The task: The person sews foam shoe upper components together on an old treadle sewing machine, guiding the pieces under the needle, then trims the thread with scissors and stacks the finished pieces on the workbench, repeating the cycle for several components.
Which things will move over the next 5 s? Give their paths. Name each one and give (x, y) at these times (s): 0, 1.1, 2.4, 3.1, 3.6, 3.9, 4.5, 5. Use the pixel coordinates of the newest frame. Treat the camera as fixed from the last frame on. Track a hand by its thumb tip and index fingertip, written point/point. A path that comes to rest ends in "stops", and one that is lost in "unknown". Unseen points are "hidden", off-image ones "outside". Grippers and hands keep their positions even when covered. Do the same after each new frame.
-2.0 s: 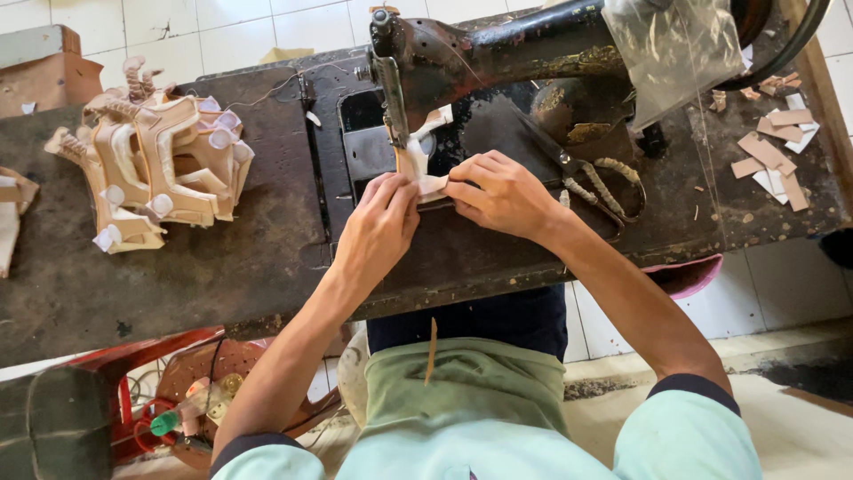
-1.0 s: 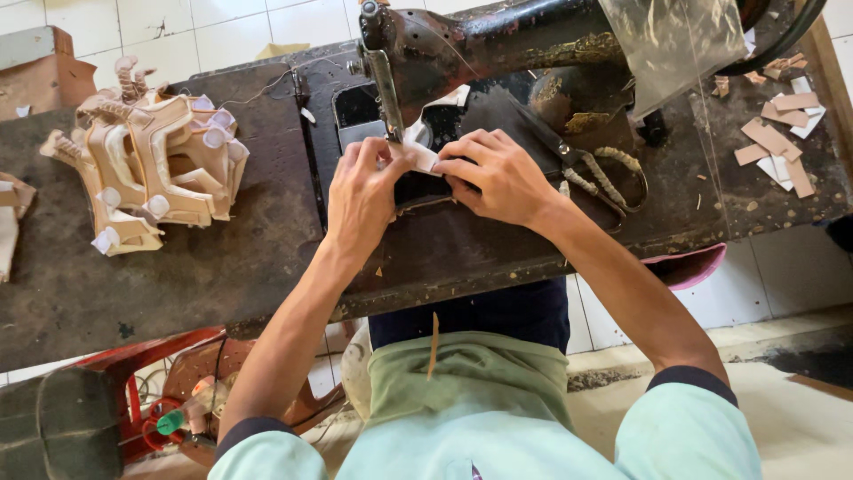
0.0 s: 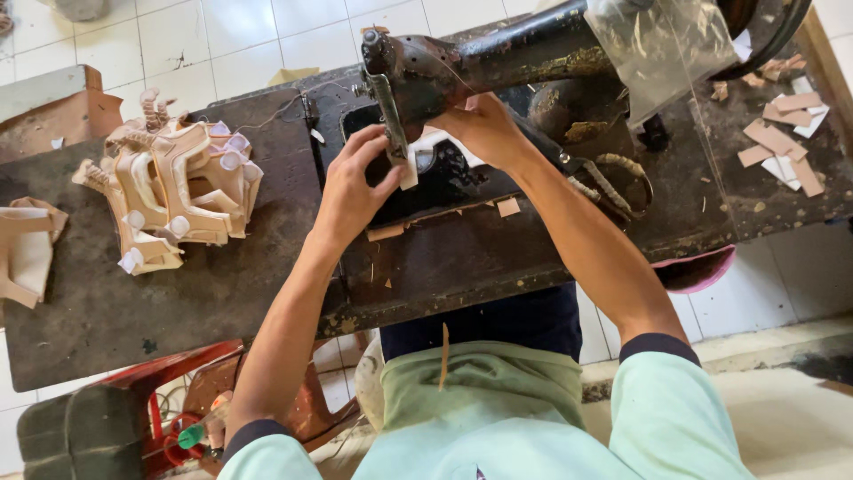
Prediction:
beige foam shoe upper: (426, 141) (380, 167) (364, 125) (371, 133) (373, 156) (367, 155) (374, 164) (371, 190)
small square tan tab: (508, 207) (508, 207) (508, 207) (508, 207) (508, 207) (506, 205) (509, 217) (511, 226)
left hand: (402, 168)/(388, 137) (418, 184)/(402, 177) (354, 132)/(329, 111) (340, 135)/(298, 115) (357, 193)/(339, 168) (375, 192)/(370, 176) (400, 204)/(390, 199) (420, 227)/(418, 215)
right hand: (424, 112)/(420, 117) (432, 121)/(418, 107) outside (420, 85)/(427, 99) (527, 196)/(524, 186) (522, 206)/(521, 191) (501, 228)/(498, 214) (712, 148)/(697, 144)

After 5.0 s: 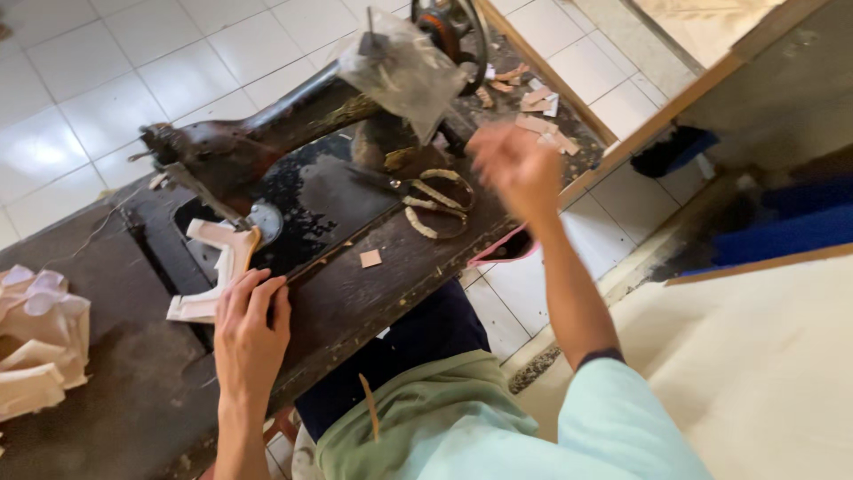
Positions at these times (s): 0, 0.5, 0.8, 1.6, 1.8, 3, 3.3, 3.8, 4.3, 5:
beige foam shoe upper: (224, 273) (220, 272) (222, 269) (210, 268) (215, 271) (215, 271) (215, 271) (217, 236) stops
braided beige strap: hidden hidden (497, 83) (520, 39) (291, 253) (316, 312) (310, 297) (301, 273) stops
round white velcro patch: hidden hidden hidden hidden hidden (305, 275) (337, 257) (311, 222) (254, 230) (247, 230)
left hand: (282, 289)/(275, 278) (282, 283)/(276, 275) (282, 284)/(276, 274) (274, 282)/(267, 274) (298, 276)/(281, 259) (310, 297)/(314, 282) (309, 296)/(301, 264) (255, 260)/(244, 235) (256, 263)/(245, 246) (254, 260)/(243, 246)
right hand: (481, 144)/(471, 144) (496, 72)/(485, 63) (500, 85)/(500, 71) (517, 91)/(519, 87) (343, 271)/(332, 255) (318, 267)/(316, 255) (352, 230)/(350, 230) (322, 219)/(311, 205) (265, 219)/(272, 215) (266, 231)/(254, 213)

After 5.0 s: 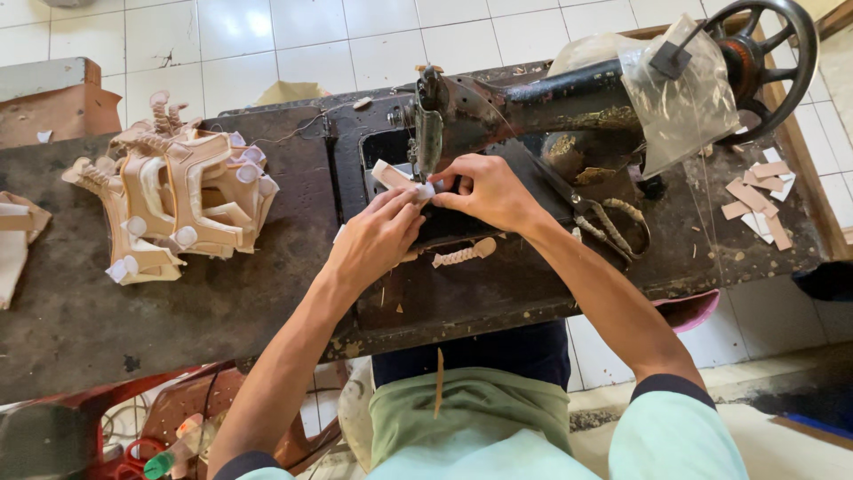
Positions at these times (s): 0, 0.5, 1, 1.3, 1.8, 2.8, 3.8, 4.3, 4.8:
beige foam shoe upper: (397, 184) (395, 180) (393, 178) (389, 171) (392, 169) (454, 225) (442, 187) (408, 154) (398, 186)
braided beige strap: (464, 253) (464, 253) (464, 253) (524, 275) (534, 268) stops
black spoked sewing machine handwheel: (753, 69) (760, 76) (772, 88) stops
left hand: (421, 221)/(419, 205) (410, 224)/(427, 185) (410, 214)/(422, 191) (398, 208)/(414, 194) (404, 205)/(416, 190) (426, 211)/(424, 197) (429, 221)/(405, 200) (404, 190)/(412, 169) (421, 225)/(413, 198)

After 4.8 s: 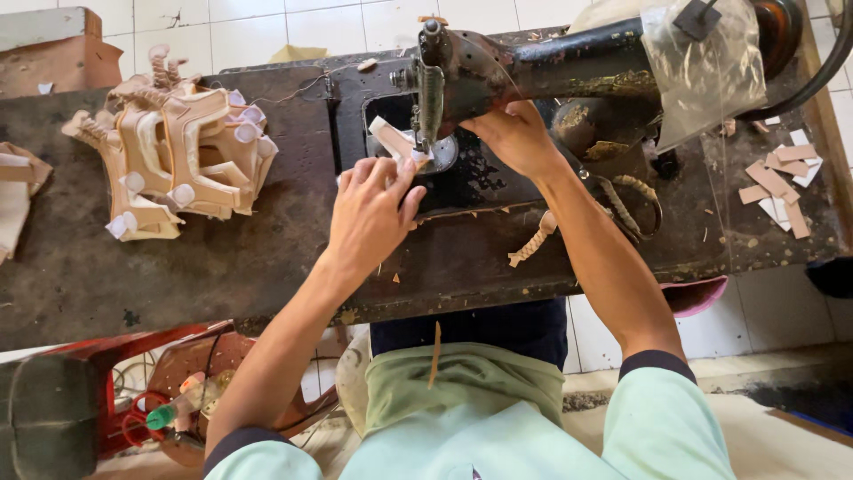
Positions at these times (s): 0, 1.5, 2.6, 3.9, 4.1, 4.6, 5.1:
beige foam shoe upper: (397, 149) (457, 180) (399, 232) (376, 223) stops
scissors with cloth-wrapped handles: (600, 187) (600, 187) (600, 187) (525, 296) (524, 294) (548, 279) (541, 288)
braided beige strap: (534, 240) (534, 240) (534, 240) (493, 255) (492, 257) (510, 224) (506, 238)
round white velcro patch: (418, 159) hidden (360, 199) stops
left hand: (421, 192)/(413, 164) (412, 167)/(389, 174) (346, 221)/(333, 236) (472, 239)/(471, 223) (470, 240)/(469, 227) (488, 224)/(489, 194) (483, 225)/(491, 206)
right hand: (471, 110)/(453, 99) (649, 77)/(636, 65) (810, 51)/outside (501, 303)/(509, 275) (500, 301)/(511, 276) (520, 279)/(547, 257) (522, 296)/(523, 279)

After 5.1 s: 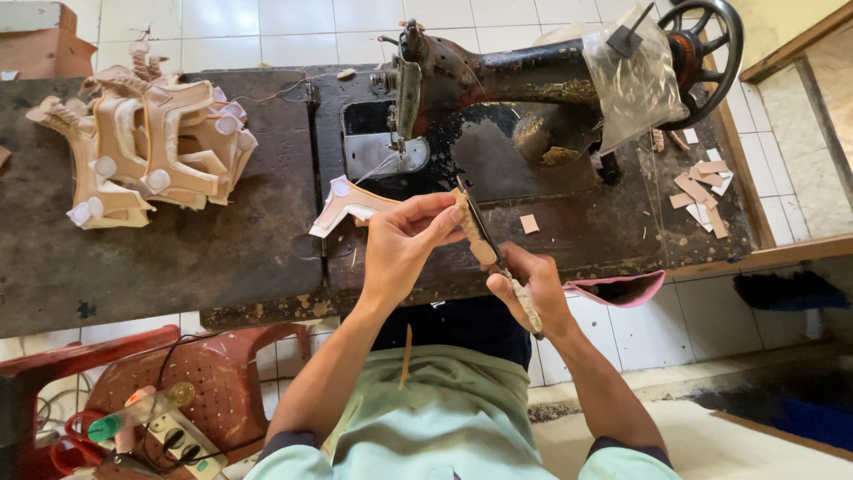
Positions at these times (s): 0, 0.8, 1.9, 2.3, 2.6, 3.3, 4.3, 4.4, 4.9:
beige foam shoe upper: (353, 204) (353, 204) (349, 143) (348, 142) (353, 134) (356, 131) stops
scissors with cloth-wrapped handles: (505, 269) (542, 182) stops
braided beige strap: (473, 229) (467, 232) (415, 159) (418, 158) (420, 153) stops
round white velcro patch: (340, 188) (340, 188) (330, 127) (330, 126) (337, 116) (342, 113) (350, 103) stops
left hand: (453, 212)/(460, 197) (451, 234)/(444, 217) (393, 192)/(388, 183) (393, 191)/(393, 169) (385, 188)/(399, 155) (384, 188)/(398, 156) (380, 180)/(393, 159) stops
right hand: (488, 280)/(489, 270) (491, 234)/(492, 207) (418, 160)/(425, 161) (414, 158)/(422, 156) (534, 129)/(535, 122) (716, 62)/(721, 57) (434, 160)/(429, 150) (432, 158)/(428, 149) (430, 153)/(426, 142)

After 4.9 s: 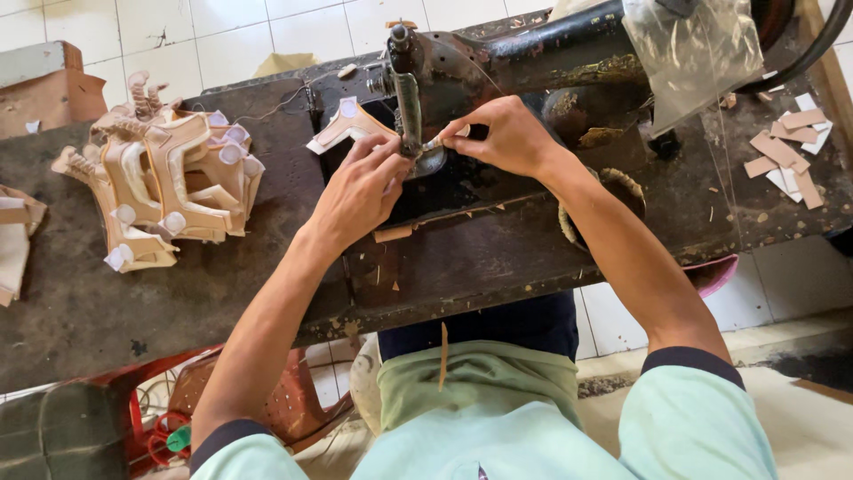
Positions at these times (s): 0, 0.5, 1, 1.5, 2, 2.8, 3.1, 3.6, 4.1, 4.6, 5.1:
beige foam shoe upper: (363, 131) (363, 128) (363, 124) (383, 184) stops
scissors with cloth-wrapped handles: (584, 195) (584, 195) (584, 195) (597, 193) (624, 192) (586, 308) (586, 308) (572, 278) (559, 285) (581, 241) (606, 183)
round white velcro patch: (348, 108) (349, 105) (353, 103) (341, 184) stops
small square tan tab: hidden hidden hidden hidden hidden (515, 227) (512, 231) (504, 185) (523, 185) (509, 185) (507, 211)
left hand: (399, 178)/(407, 162) (396, 179)/(405, 163) (400, 175)/(404, 162) (472, 199)/(469, 194) (589, 221)/(587, 207) (507, 233)/(508, 216) (502, 237)/(504, 221) (492, 193)/(492, 189) (506, 197)/(510, 194) (497, 194)/(498, 189) (500, 226)/(500, 211)
right hand: (449, 145)/(443, 133) (448, 146)/(442, 136) (431, 72)/(418, 67) (597, 221)/(603, 180) (627, 212)/(624, 175) (557, 321)/(562, 289) (554, 316)/(567, 298) (554, 282)/(550, 271) (529, 282)/(537, 270) (547, 247)/(572, 227) (523, 208)/(519, 196)

